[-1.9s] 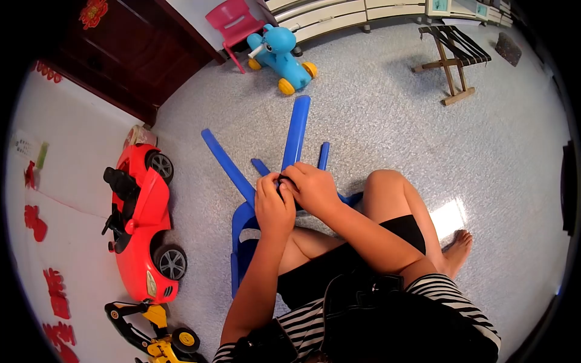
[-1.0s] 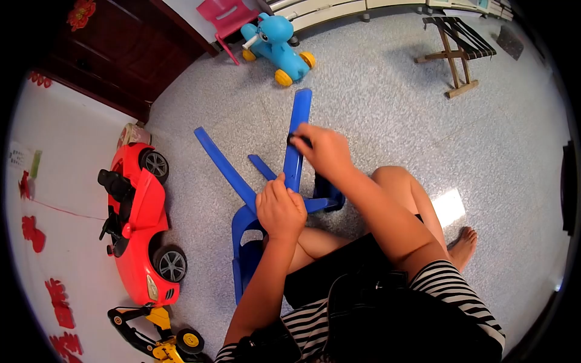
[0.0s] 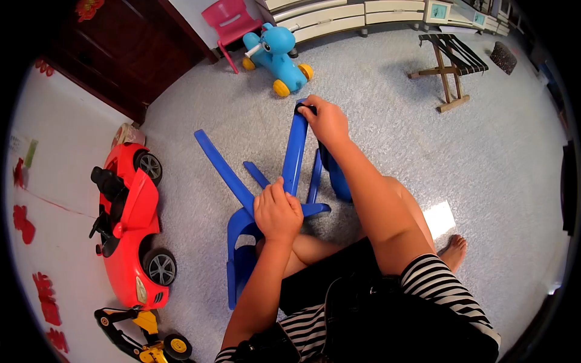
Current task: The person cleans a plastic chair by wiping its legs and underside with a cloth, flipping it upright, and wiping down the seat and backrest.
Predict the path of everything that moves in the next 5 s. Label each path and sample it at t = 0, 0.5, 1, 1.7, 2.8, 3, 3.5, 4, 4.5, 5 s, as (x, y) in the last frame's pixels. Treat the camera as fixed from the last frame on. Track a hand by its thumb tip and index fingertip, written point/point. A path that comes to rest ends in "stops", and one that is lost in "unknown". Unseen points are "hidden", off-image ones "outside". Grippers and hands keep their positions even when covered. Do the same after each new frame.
blue and black cloth: (336, 177) (322, 186) (332, 155) (323, 198) (326, 196) (322, 199) (328, 191) (325, 187) (324, 188) (327, 197)
right hand: (301, 110)/(306, 106) (302, 154)/(305, 148) (292, 172)/(294, 165) (298, 161)/(301, 155) (301, 150)/(303, 145) (295, 155)/(301, 152) (304, 149)/(307, 146) (293, 126)/(298, 125) (294, 127)/(299, 125) (294, 146)/(298, 141)

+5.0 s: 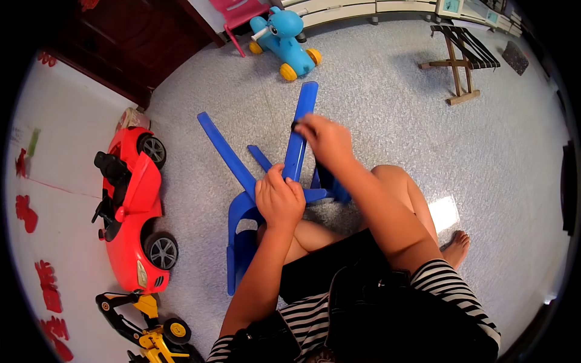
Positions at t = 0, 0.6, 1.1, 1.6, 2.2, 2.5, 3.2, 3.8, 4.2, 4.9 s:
blue plastic chair: (251, 201) (251, 200) (269, 197) (271, 199) (263, 201) (265, 198) (284, 117) (294, 115) (277, 122) (283, 117)
blue and black cloth: (330, 183) (326, 190) (342, 183) (331, 179) (317, 189) (329, 189) (354, 183) (398, 137) (318, 128) (310, 160)
left hand: (287, 178)/(280, 164) (286, 178)/(278, 163) (246, 189)/(243, 185) (247, 190)/(246, 188) (234, 244)/(209, 235) (239, 285)/(226, 280) (224, 104)/(223, 92) (283, 166)/(257, 157) (287, 181)/(260, 170) (282, 181)/(262, 171)
right hand: (299, 129)/(303, 125) (293, 146)/(296, 140) (286, 192)/(288, 187) (290, 201)/(287, 196) (312, 204)/(312, 183) (317, 200)/(319, 183) (355, 128)/(351, 136) (421, 75)/(397, 81) (355, 15)/(313, 10) (311, 134)/(303, 119)

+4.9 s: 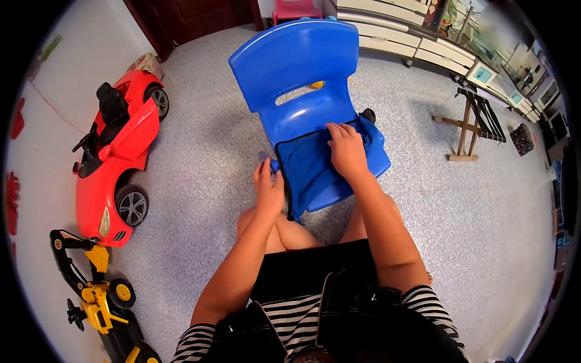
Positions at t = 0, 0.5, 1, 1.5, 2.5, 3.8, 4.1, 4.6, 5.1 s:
blue plastic chair: (309, 116) (309, 118) (309, 118) (310, 106) (317, 102) (294, 115) (303, 115) (301, 114) (290, 115)
blue and black cloth: (320, 163) (319, 165) (378, 140) (344, 140) (342, 132) (354, 126) (363, 130) (359, 129) (340, 107)
left hand: (286, 174)/(269, 158) (294, 173)/(289, 165) (272, 157)/(267, 147) (282, 154)/(267, 141) stops
right hand: (329, 141)/(328, 125) (333, 181)/(333, 160) (420, 112)/(417, 109) (291, 145)/(285, 126) (295, 126)/(285, 103) (312, 107)/(302, 91) (324, 103)/(319, 86) (322, 104)/(319, 85) (314, 90)/(315, 80)

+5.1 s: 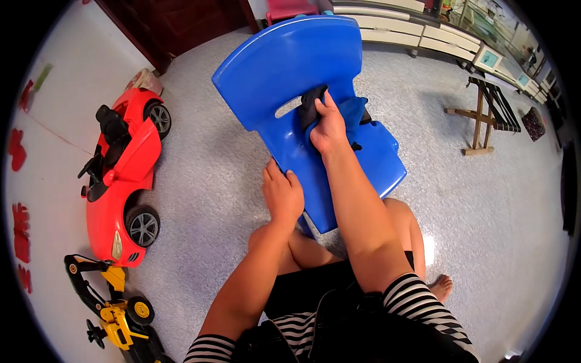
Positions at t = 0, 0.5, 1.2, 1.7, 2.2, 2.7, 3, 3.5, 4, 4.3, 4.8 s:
blue plastic chair: (292, 129) (292, 140) (306, 107) (294, 119) (299, 115) (280, 133) (284, 137) (297, 127) (299, 128) (303, 127) (307, 127)
blue and black cloth: (347, 113) (304, 115) (323, 124) (324, 133) (325, 132) (301, 152) (305, 149) (323, 131) (329, 136) (334, 129) (349, 97)
left hand: (288, 172)/(272, 158) (288, 173)/(272, 158) (289, 170)/(273, 157) (298, 167)/(274, 155) (297, 168)/(273, 157) (289, 172)/(271, 157) stops
right hand: (316, 96)/(317, 84) (311, 99)/(311, 88) (277, 120)/(275, 106) (275, 151)/(267, 125) (277, 146)/(262, 122) (289, 80)/(278, 41) (279, 67)/(263, 38) (337, 46)/(340, 15) (327, 54)/(321, 22) (344, 48)/(349, 22) (345, 19)/(344, 18)

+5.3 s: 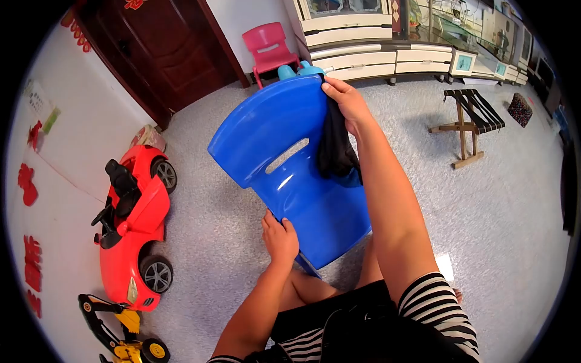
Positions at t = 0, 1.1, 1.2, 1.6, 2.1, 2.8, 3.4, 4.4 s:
blue and black cloth: (337, 143) (395, 187) (366, 201) (367, 189) (360, 186) (351, 193) (353, 197) (359, 197)
right hand: (323, 83)/(319, 79) (332, 161)/(323, 144) (311, 205)/(304, 187) (307, 181)/(310, 164) (302, 174)/(302, 167) (297, 222)/(289, 216) (302, 233)/(293, 224) (311, 218)/(302, 211)

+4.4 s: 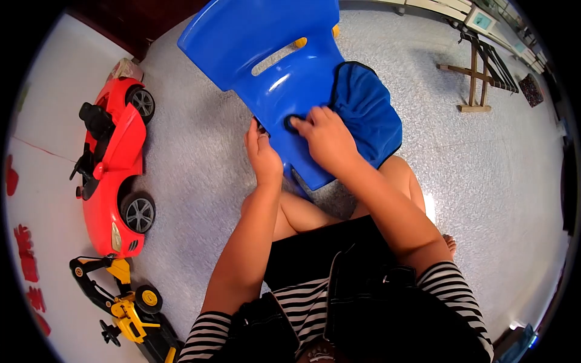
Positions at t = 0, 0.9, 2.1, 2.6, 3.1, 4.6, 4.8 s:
blue and black cloth: (365, 111) (384, 104) (385, 101) (384, 97) (373, 96) (374, 94) (381, 96)
right hand: (306, 130)/(295, 121) (338, 73)/(337, 59) (331, 78)/(341, 61) (324, 76)/(326, 61) (308, 85)/(309, 69) (311, 64)/(313, 54) (330, 44)/(331, 32)

